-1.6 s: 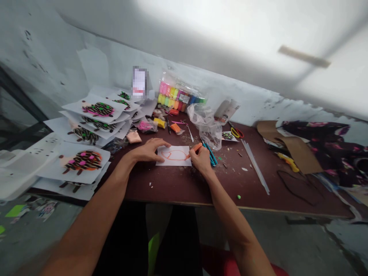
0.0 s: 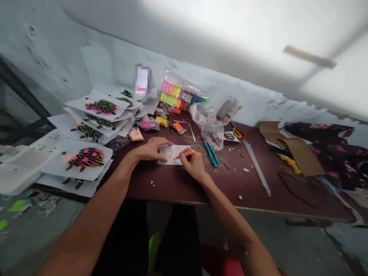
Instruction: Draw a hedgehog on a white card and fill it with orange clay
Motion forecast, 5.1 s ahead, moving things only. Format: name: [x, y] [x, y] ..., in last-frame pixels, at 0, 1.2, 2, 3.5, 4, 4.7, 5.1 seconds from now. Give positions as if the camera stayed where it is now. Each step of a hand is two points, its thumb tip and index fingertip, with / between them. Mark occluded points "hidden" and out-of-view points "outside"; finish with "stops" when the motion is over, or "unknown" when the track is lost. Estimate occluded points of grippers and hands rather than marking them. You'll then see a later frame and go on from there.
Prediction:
orange marker pen: [185, 153] [188, 153] [186, 155] [192, 152] stops
right hand: [181, 153]/[177, 158] [183, 153]/[179, 158] [182, 154]/[181, 160] [188, 152]/[187, 158] stops

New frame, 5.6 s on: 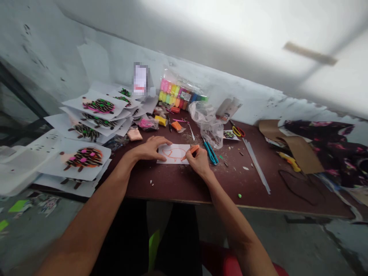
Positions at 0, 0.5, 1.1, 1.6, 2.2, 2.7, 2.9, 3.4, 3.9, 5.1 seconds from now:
orange marker pen: [191, 152] [192, 150] [192, 151] [199, 148] [200, 147] [203, 145] [202, 145] [197, 148] [199, 150] [179, 140]
left hand: [165, 159]/[171, 146] [165, 159]/[171, 146] [165, 159]/[171, 145] [164, 159]/[171, 146] [159, 145]/[169, 138] [158, 141]/[160, 142] [158, 141]/[160, 142] [162, 141]/[165, 141] [163, 142]/[164, 143] [159, 152]/[165, 145]
right hand: [188, 152]/[188, 157] [189, 151]/[190, 156] [189, 151]/[189, 156] [196, 147]/[196, 152] [198, 144]/[195, 153] [200, 140]/[199, 147] [199, 144]/[198, 147] [196, 148]/[197, 151] [197, 149]/[199, 150] [176, 136]/[178, 143]

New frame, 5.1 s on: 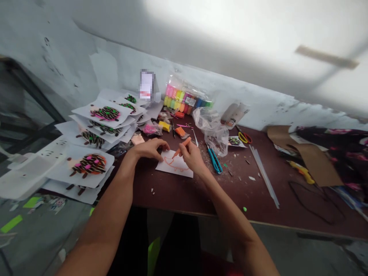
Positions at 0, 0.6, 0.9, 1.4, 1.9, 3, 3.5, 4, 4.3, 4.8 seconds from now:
orange marker pen: [182, 147] [173, 148] stops
right hand: [179, 144]/[181, 150] [171, 145]/[172, 150] stops

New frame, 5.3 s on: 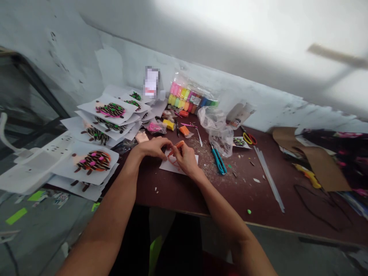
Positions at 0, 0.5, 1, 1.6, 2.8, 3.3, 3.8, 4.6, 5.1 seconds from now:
orange marker pen: [176, 148] [177, 147] [176, 148] [177, 147] [189, 149] [202, 155] [204, 157] [207, 160] [207, 160]
left hand: [165, 158]/[171, 150] [165, 158]/[171, 151] [165, 158]/[171, 151] [165, 159]/[170, 151] [165, 153]/[172, 150] [167, 146]/[171, 146] [166, 149]/[170, 149] [162, 125]/[166, 125] [163, 125]/[167, 124]
right hand: [173, 146]/[174, 150] [172, 147]/[174, 152] [173, 146]/[174, 151] [173, 146]/[176, 151] [189, 144]/[190, 152] [198, 151]/[201, 159] [199, 151]/[204, 156] [160, 143]/[159, 141] unknown

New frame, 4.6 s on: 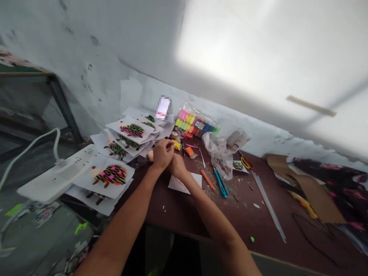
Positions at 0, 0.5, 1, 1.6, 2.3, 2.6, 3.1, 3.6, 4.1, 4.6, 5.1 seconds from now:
packet of pale peach clay: [151, 156] [151, 156] [167, 155] [187, 153] [187, 157] [184, 158] [181, 157] [180, 154] [182, 160] [182, 156] [177, 147]
left hand: [172, 145]/[175, 146] [172, 145]/[175, 145] [174, 146]/[177, 147] [192, 156]/[189, 155] [192, 159]/[189, 158] [190, 156]/[184, 158] [185, 155]/[182, 156] [184, 152]/[180, 153] [187, 159]/[183, 159] [186, 153]/[181, 153] [180, 145]/[177, 146]

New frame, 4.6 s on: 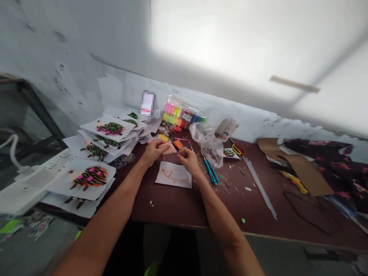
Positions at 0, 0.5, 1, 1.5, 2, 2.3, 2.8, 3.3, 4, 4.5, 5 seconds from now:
packet of pale peach clay: [168, 149] [162, 140] [166, 148] [168, 151] [166, 152] [166, 154] [166, 154] [166, 154] [163, 151] [166, 149] [170, 156]
left hand: [171, 145]/[168, 146] [163, 137]/[161, 139] [169, 145]/[166, 146] [171, 148]/[168, 149] [170, 149]/[167, 148] [171, 150]/[168, 152] [174, 151]/[168, 151] [173, 154]/[168, 151] [171, 151]/[165, 149] [172, 146]/[167, 147] [177, 152]/[173, 154]
right hand: [176, 154]/[178, 156] [156, 154]/[156, 152] [171, 145]/[172, 149] [174, 147]/[175, 153] [172, 154]/[173, 152] [170, 155]/[167, 151] [169, 155]/[169, 155] [169, 154]/[170, 155] [176, 143]/[175, 145] [178, 141]/[175, 145] [180, 142]/[181, 142]

